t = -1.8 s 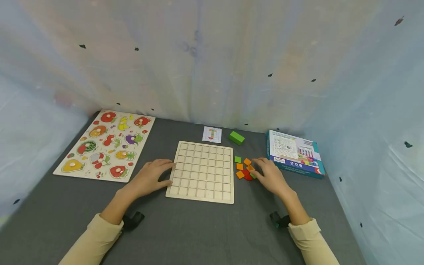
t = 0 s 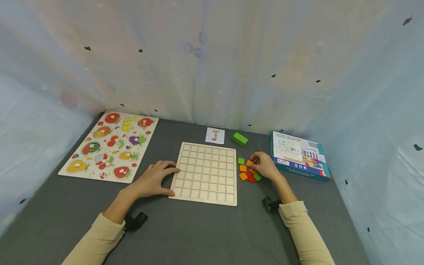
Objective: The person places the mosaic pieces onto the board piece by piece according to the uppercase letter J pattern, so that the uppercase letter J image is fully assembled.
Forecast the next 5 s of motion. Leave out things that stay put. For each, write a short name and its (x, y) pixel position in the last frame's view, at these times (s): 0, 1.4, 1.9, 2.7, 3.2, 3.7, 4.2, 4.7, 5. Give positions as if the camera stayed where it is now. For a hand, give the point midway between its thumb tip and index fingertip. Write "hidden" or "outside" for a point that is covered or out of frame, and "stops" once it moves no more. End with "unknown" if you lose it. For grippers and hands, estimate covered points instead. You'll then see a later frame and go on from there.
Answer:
orange square tile: (250, 163) (208, 154) (199, 154) stops
right hand: (248, 163) (205, 153) (195, 153) (195, 154) (196, 155) (196, 154) (205, 151) (251, 167) (256, 171)

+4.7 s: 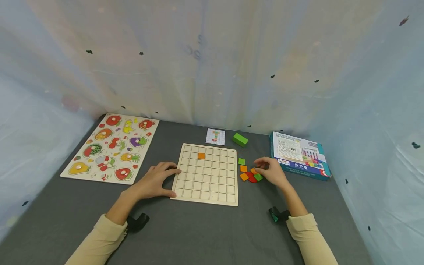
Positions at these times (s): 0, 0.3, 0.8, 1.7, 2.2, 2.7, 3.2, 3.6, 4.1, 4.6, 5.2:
orange square tile: (254, 171) (254, 171) (254, 171) (254, 171) (253, 170) (254, 170) (253, 166) (226, 157) (216, 156) stops
right hand: (252, 167) (256, 171) (253, 170) (252, 170) (251, 170) (251, 171) (248, 165) (223, 156) (212, 156) stops

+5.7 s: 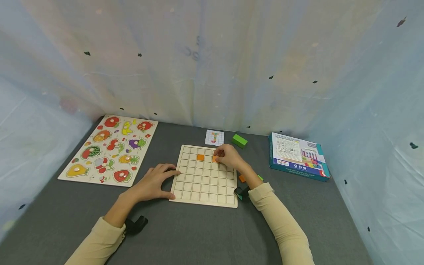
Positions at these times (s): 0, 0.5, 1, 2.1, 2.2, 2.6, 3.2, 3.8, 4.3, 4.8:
green square tile: (260, 178) (260, 178) hidden (258, 178) (258, 178) (258, 178) (259, 178) (258, 178) (259, 179) (249, 167)
right hand: (211, 158) (212, 159) (217, 156) (256, 177) (256, 177) (257, 177) (256, 178) (256, 180) (256, 180) (245, 166)

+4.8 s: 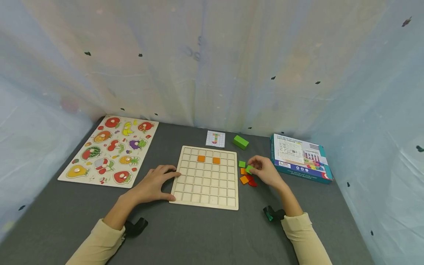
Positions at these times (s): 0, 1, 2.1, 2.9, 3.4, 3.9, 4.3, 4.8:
green square tile: (250, 169) (208, 159) stops
right hand: (246, 168) (205, 156) (204, 158) (204, 158) (204, 159) (204, 159) (205, 159) (239, 163)

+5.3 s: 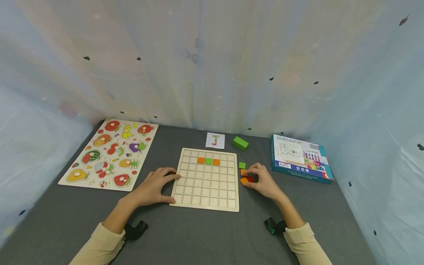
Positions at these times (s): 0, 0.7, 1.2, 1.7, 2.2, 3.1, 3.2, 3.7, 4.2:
orange square tile: (244, 181) (245, 181) (246, 181) (246, 182) (247, 182) (243, 177) (237, 174) (210, 167) (208, 168)
right hand: (241, 181) (240, 183) (242, 184) (241, 183) (241, 183) (238, 177) (232, 174) (206, 165) (203, 166)

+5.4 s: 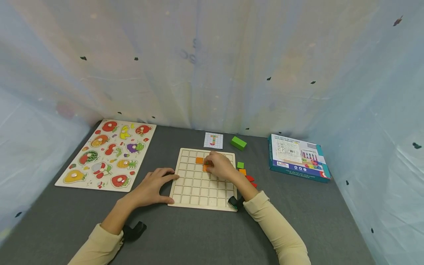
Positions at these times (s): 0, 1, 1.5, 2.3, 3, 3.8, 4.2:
right hand: (202, 168) (202, 168) (201, 169) (237, 160) (238, 164) stops

